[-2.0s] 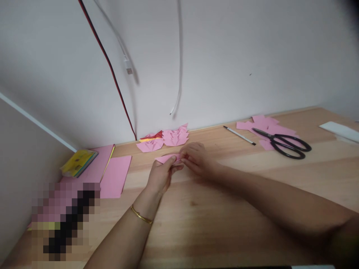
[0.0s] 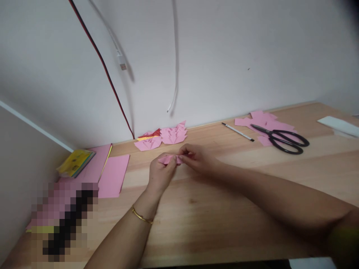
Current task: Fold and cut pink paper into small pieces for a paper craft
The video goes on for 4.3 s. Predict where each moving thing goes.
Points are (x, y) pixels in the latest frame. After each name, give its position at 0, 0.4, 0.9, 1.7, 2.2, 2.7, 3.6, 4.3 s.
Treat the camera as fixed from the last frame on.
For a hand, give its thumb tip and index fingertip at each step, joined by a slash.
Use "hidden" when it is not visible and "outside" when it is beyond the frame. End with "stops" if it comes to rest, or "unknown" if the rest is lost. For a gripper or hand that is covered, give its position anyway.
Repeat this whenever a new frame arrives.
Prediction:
folded pink paper piece: (172, 160) (171, 160) (174, 156) (175, 155) (180, 165) (185, 165) stops
left hand: (176, 157)/(178, 161) (177, 159)/(179, 162) (182, 160)/(180, 157) (185, 163)/(184, 163) (175, 158)/(175, 160) (182, 165)/(189, 164) stops
right hand: (181, 158)/(181, 159) (179, 159)/(183, 163) (180, 154)/(185, 159) (180, 155)/(183, 160) (187, 162)/(190, 165) (186, 160)/(189, 160) (195, 163)/(197, 165) (193, 164)/(191, 164)

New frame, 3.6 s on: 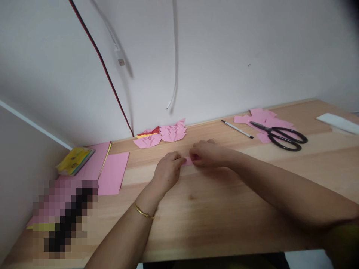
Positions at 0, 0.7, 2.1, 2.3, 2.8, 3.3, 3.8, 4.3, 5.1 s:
folded pink paper piece: (188, 161) (187, 161) (183, 163) (184, 162) (186, 162) (188, 161) (185, 160) (180, 151) (178, 153)
left hand: (181, 163)/(188, 162) (180, 164)/(188, 162) (176, 167)/(186, 169) (175, 167)/(186, 169) (174, 167)/(183, 170) (175, 168)/(179, 172) (178, 166)/(176, 163) (180, 158)/(178, 152) (179, 155)/(178, 156)
right hand: (195, 160)/(197, 162) (192, 161)/(190, 162) (193, 164)/(187, 168) (195, 164)/(189, 169) (201, 163)/(197, 169) (205, 166)/(201, 167) (193, 163)/(188, 157) (184, 155)/(186, 155) (183, 153)/(186, 157)

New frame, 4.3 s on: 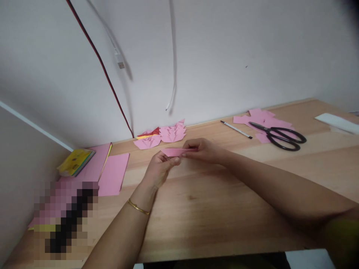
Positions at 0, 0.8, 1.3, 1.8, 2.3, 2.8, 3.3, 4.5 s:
folded pink paper piece: (179, 152) (177, 154) (175, 154) (174, 154) (171, 156) (172, 155) (170, 157) (171, 158)

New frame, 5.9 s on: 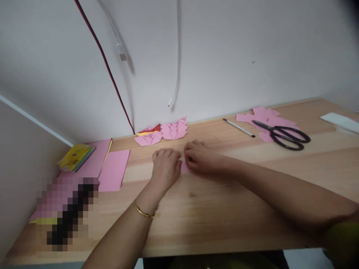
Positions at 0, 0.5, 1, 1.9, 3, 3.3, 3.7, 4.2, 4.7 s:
left hand: (180, 161)/(181, 158) (183, 166)/(186, 167) (185, 168)/(186, 168) (184, 165)/(190, 164) (175, 171)/(183, 177) (174, 170)/(182, 176) (173, 171)/(181, 177) (175, 172)/(178, 180) (178, 170)/(177, 176)
right hand: (189, 162)/(191, 165) (190, 162)/(188, 164) (192, 168)/(189, 165) (196, 167)/(188, 163) (196, 167)/(190, 163) (196, 167)/(190, 163) (198, 166)/(190, 163) stops

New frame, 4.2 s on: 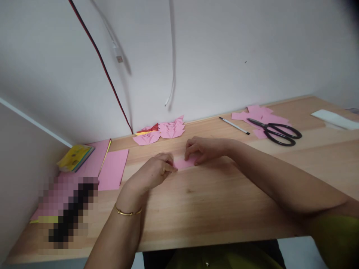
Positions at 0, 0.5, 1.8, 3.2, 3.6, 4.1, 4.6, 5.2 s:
folded pink paper piece: (184, 163) (184, 163) (187, 162) (184, 162) (179, 168) (178, 153) (179, 153) (181, 155)
left hand: (173, 170)/(176, 177) (175, 167)/(175, 174) (184, 173)/(183, 176) (180, 162)/(181, 164) (181, 159)/(185, 151) (180, 154)/(177, 150) (183, 155)/(180, 157) (182, 155)/(179, 157)
right hand: (197, 164)/(187, 161) (196, 164)/(187, 161) (196, 163)/(187, 161) (189, 160)/(185, 159) (183, 158)/(184, 158) (180, 150)/(183, 155) (181, 152)/(184, 155) (181, 150)/(186, 155)

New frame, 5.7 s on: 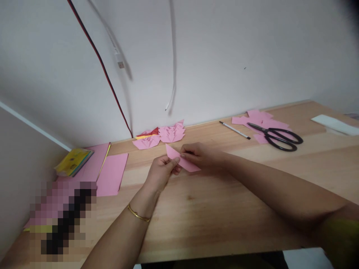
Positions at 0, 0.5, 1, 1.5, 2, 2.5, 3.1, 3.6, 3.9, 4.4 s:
folded pink paper piece: (182, 160) (181, 159) (176, 156) (171, 151) (178, 156) (177, 154) (180, 157) (175, 152) stops
left hand: (181, 158)/(180, 162) (183, 160)/(179, 163) (180, 159)/(178, 160) (171, 152)/(169, 156) (177, 156)/(174, 160) (176, 154)/(173, 158) (179, 156)/(178, 158) stops
right hand: (182, 155)/(188, 160) (181, 157)/(188, 160) (182, 161)/(190, 161) (188, 161)/(193, 160) (182, 158)/(178, 156) (181, 158)/(182, 156) (183, 162)/(179, 159) (183, 157)/(181, 155) (182, 157)/(180, 154) (180, 154)/(181, 153)

